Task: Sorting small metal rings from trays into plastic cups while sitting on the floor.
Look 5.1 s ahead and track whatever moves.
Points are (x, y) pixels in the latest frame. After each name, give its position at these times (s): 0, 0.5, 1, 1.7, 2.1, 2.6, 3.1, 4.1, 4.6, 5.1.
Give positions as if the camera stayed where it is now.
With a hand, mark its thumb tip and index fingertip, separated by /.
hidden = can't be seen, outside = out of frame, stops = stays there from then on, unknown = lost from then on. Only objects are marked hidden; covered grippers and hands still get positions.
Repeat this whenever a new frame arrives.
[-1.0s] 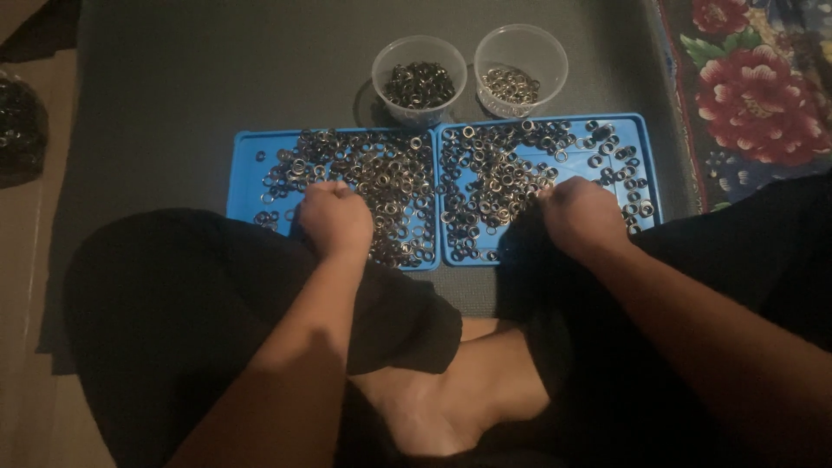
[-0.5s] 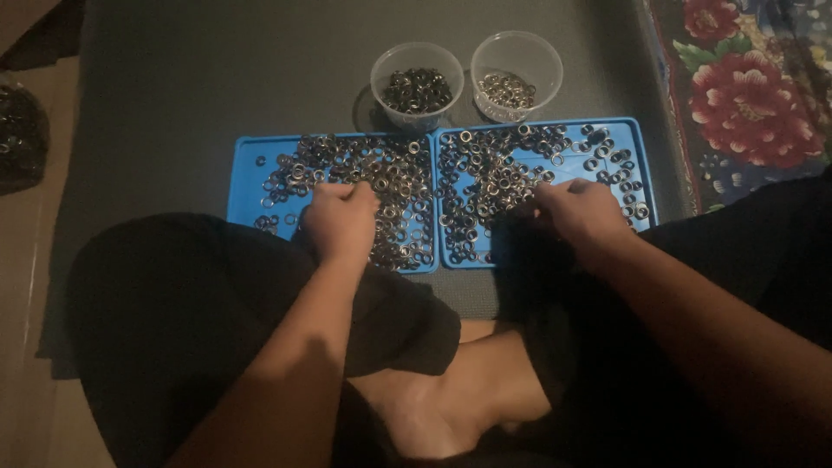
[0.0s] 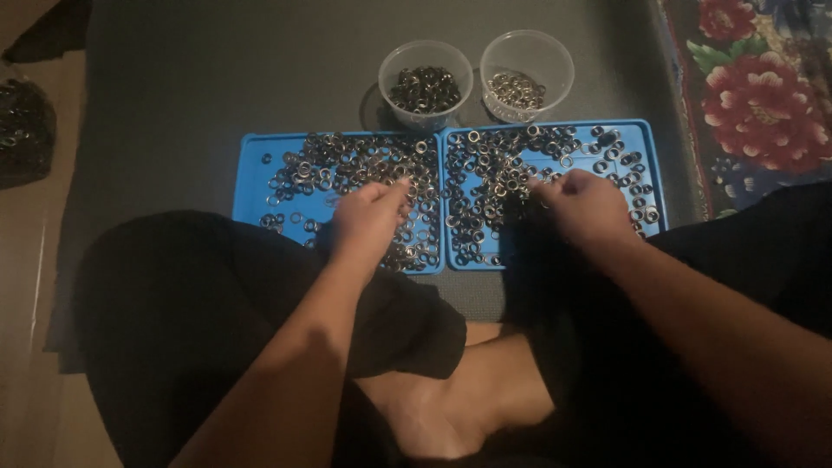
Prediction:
small metal rings: (403, 183) (396, 203) hidden hidden hidden hidden (400, 204) (396, 202) hidden hidden
small metal rings: (532, 185) (530, 197) (553, 194) (519, 200) (518, 200) (516, 200) (514, 200) (546, 173) (536, 185) (526, 197)
left hand: (403, 191)/(404, 201) (414, 214)/(396, 201) (392, 197)/(392, 203) (419, 221)/(411, 220) (422, 213)/(412, 201) (421, 207)/(414, 210) (415, 201)/(408, 206) (414, 195)/(417, 202) (430, 231)/(417, 224) (432, 235)/(420, 229)
right hand: (540, 188)/(551, 187) (538, 198)/(541, 192) (557, 194)/(565, 188) (531, 202)/(529, 200) (536, 206)/(541, 199) (525, 202)/(511, 182) (520, 203)/(526, 197) (545, 174)/(549, 188) (521, 209)/(525, 210) (533, 203)/(534, 198)

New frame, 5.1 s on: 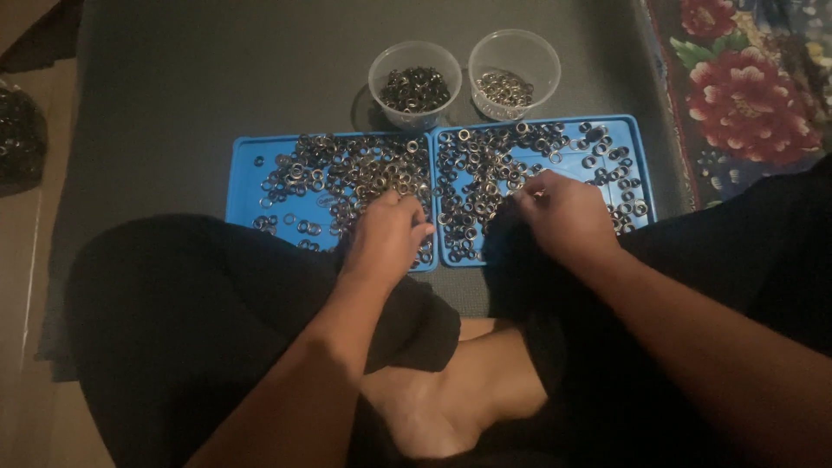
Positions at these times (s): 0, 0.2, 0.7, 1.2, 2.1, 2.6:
left hand: (426, 233)/(414, 227) (416, 219)/(406, 220) (421, 227)/(414, 225) (425, 234)/(419, 234) (420, 239)/(414, 232) (419, 217)/(419, 215)
right hand: (526, 200)/(526, 195) (538, 199)/(544, 194) (518, 221)/(512, 216) (517, 215)/(515, 216) (523, 202)/(528, 199) (524, 204)/(518, 203)

